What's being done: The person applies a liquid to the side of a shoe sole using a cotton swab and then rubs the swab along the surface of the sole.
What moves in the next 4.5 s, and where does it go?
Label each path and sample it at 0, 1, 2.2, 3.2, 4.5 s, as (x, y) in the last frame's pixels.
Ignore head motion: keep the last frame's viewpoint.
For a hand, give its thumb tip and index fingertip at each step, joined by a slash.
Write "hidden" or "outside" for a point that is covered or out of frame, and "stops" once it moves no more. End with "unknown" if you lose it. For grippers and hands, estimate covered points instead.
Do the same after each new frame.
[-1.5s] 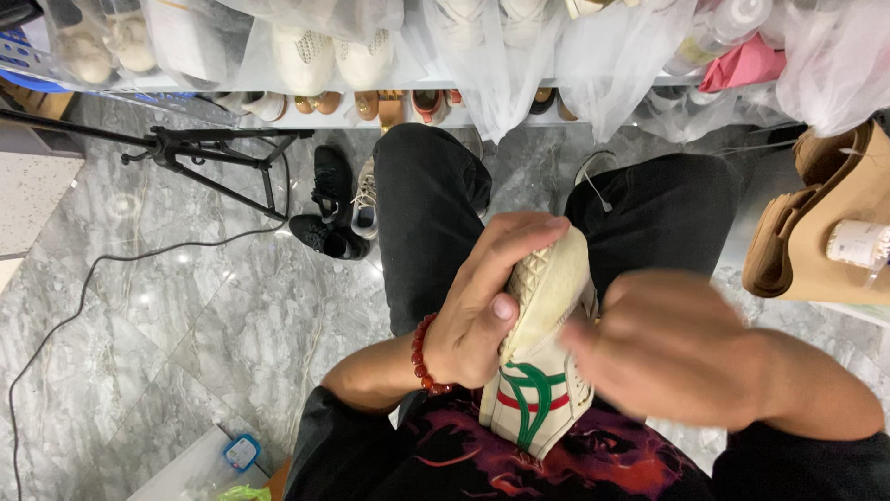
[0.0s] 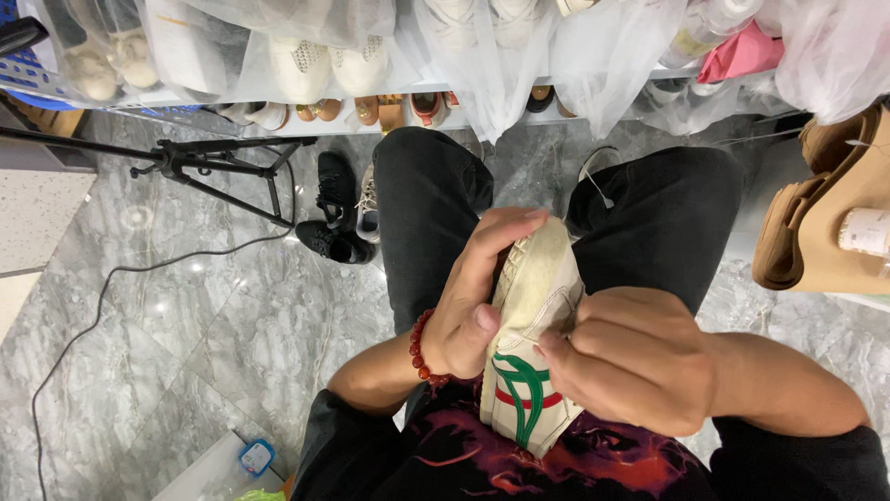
cotton swab: (535, 341) (555, 284) (553, 345) (546, 324) (554, 298)
left hand: (486, 310)/(532, 220) (495, 308)/(537, 226) (503, 337)/(543, 251) (508, 321)/(535, 240) (510, 315)/(533, 235)
right hand: (554, 341)/(553, 331) (557, 310)/(580, 321) (566, 348)/(568, 336) (554, 318)/(599, 332) (558, 309)/(606, 328)

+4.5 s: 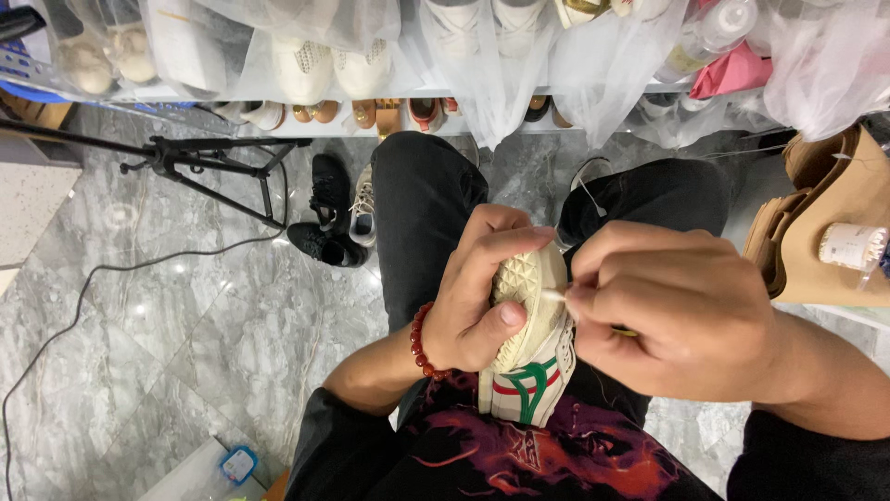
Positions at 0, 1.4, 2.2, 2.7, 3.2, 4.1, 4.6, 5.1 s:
cream sneaker with green and red stripes: (533, 330) (533, 328) (530, 327) (529, 326) (520, 321) (521, 318) (528, 312) (527, 309)
cotton swab: (562, 296) (555, 315) (555, 307) (553, 300) (535, 331) (541, 320) (551, 332) (548, 332)
left hand: (518, 313)/(541, 235) (517, 312)/(538, 233) (515, 306)/(535, 231) (510, 304)/(533, 228) (499, 299)/(525, 225) (505, 297)/(526, 220) (515, 306)/(524, 225) (512, 299)/(517, 224)
right hand: (565, 308)/(614, 327) (561, 317)/(597, 322) (550, 314)/(590, 332) (556, 302)/(582, 313) (542, 320)/(577, 345) (532, 318)/(559, 349) (548, 326)/(573, 341) (539, 335)/(576, 354)

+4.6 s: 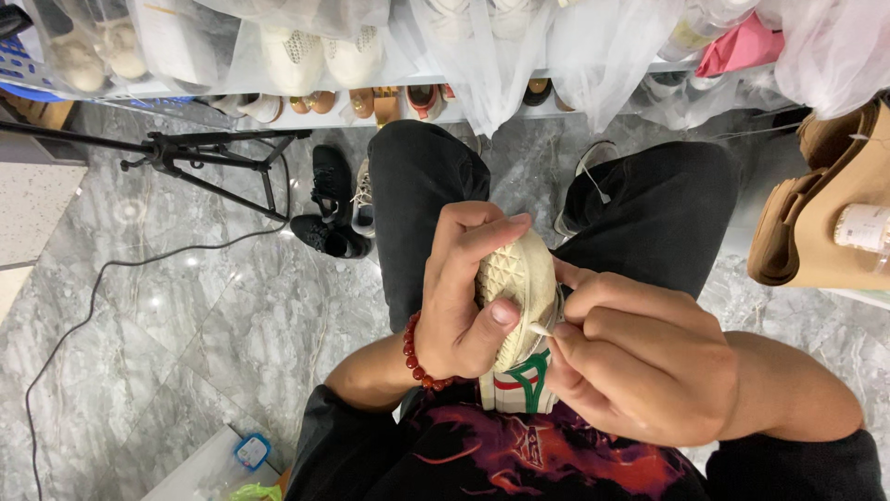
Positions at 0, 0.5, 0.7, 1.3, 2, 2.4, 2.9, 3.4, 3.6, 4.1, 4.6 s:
cream sneaker with green and red stripes: (524, 312) (523, 308) (520, 310) (513, 309) (513, 303) (514, 311) (520, 328) (510, 326) (492, 336) (489, 314) (495, 309)
cotton swab: (547, 333) (544, 333) (537, 338) (531, 302) (529, 314) (535, 314) (546, 301) (564, 306) (545, 331) (523, 327) (517, 314)
left hand: (510, 306)/(518, 222) (507, 299)/(511, 222) (506, 297)/(513, 216) (487, 281)/(505, 204) (499, 279)/(511, 207) (491, 289)/(516, 209) (481, 311)/(518, 231) (502, 368)/(538, 263) (490, 366)/(537, 296) (511, 331)/(503, 288) (524, 316)/(507, 276)
right hand: (543, 327)/(569, 342) (535, 336)/(573, 355) (538, 337)/(570, 353) (519, 316)/(547, 326) (521, 315)/(548, 321) (527, 319)/(545, 328) (540, 316)/(585, 338) (551, 307)/(574, 309) (536, 330)/(558, 330) (518, 326)/(538, 326) (511, 322)/(527, 329)

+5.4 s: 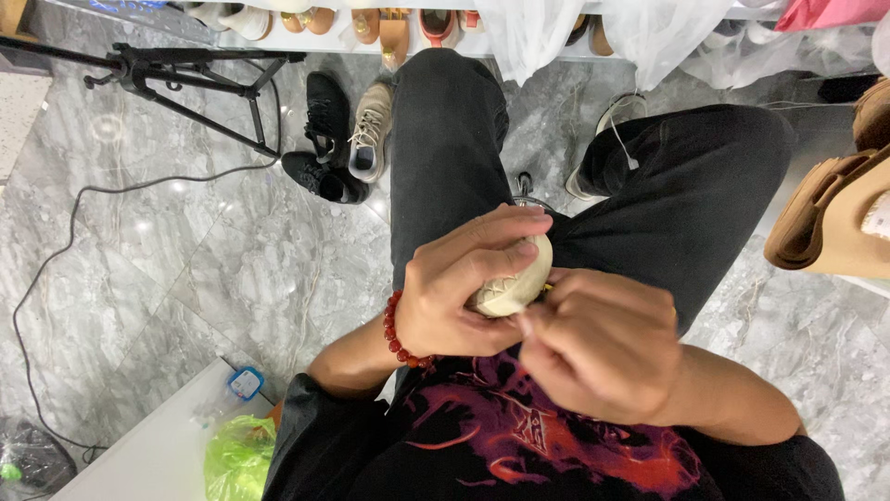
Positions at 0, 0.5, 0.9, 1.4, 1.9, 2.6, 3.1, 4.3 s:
cream sneaker with green and red stripes: (513, 285) (507, 285) (507, 291) (513, 301) (506, 298) (497, 293) (499, 290) (501, 318)
cotton swab: (521, 313) (516, 320) (538, 299) (536, 311) (529, 318) (521, 316) (508, 322) (512, 342)
left hand: (544, 301)/(526, 255) (543, 307)/(521, 252) (536, 299)/(522, 260) (545, 308)/(535, 269) (530, 309)/(520, 270) (517, 304)/(506, 267) (529, 317)/(508, 263) (536, 335)/(506, 301)
right hand: (526, 301)/(544, 318) (518, 306)/(544, 326) (527, 308)/(549, 320) (536, 310)/(555, 324) (527, 311)/(549, 326) (515, 314)/(547, 326) (514, 312)/(549, 332) (516, 330)/(556, 353)

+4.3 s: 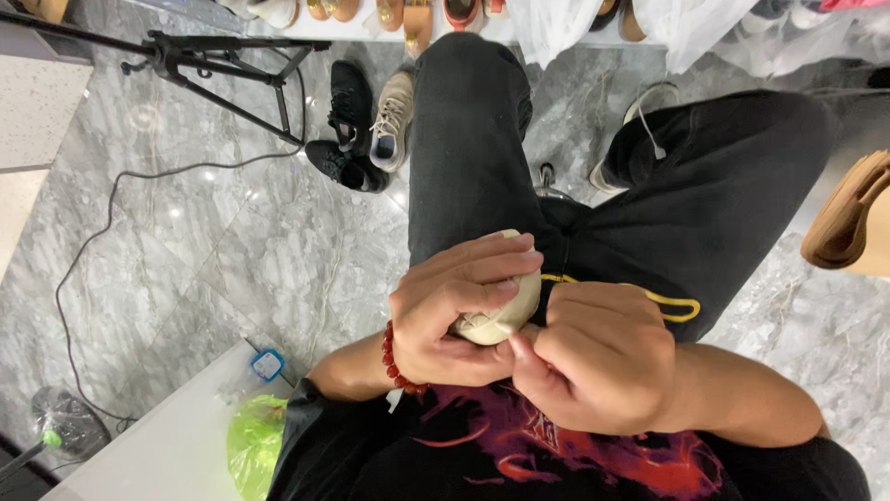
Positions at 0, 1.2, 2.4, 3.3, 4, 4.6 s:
cream sneaker with green and red stripes: (503, 309) (496, 319) (566, 352) (568, 353) (575, 343) (572, 339)
cotton swab: (513, 334) (516, 330) (624, 319) (633, 326) (628, 337) (613, 344)
left hand: (539, 328)/(508, 292) (527, 332)/(495, 300) (532, 314)/(588, 275) (549, 330)/(616, 282) (598, 356)/(617, 299) (597, 351)/(614, 291)
right hand: (518, 322)/(559, 346) (518, 315)/(549, 339) (637, 315)/(662, 320) (674, 330)/(666, 313) (681, 340)/(675, 328) (668, 336)/(649, 319)

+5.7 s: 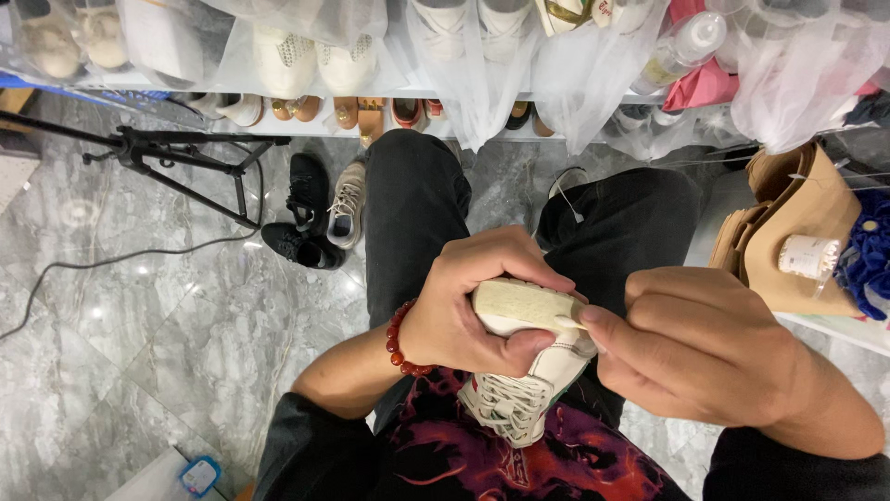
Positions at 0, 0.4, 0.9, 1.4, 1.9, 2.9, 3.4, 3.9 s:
cream sneaker with green and red stripes: (535, 341) (533, 339) (536, 336) (538, 337) (558, 343) (546, 356) (562, 360) (562, 369)
cotton swab: (578, 324) (554, 319) (573, 325) (581, 321) (606, 332) (575, 316) (606, 286) (613, 303)
left hand: (555, 340)/(560, 289) (559, 342)/(559, 289) (581, 344)/(576, 291) (582, 341)/(579, 289) (600, 344)/(601, 295) (549, 341)/(566, 290) (544, 315)/(588, 272) (553, 333)/(588, 280)
right hand: (599, 326)/(587, 307) (589, 329)/(580, 312) (605, 348)/(593, 315) (604, 339)/(602, 317) (631, 363)/(620, 326) (595, 324)/(602, 313) (611, 292)/(646, 290) (615, 312)/(673, 312)

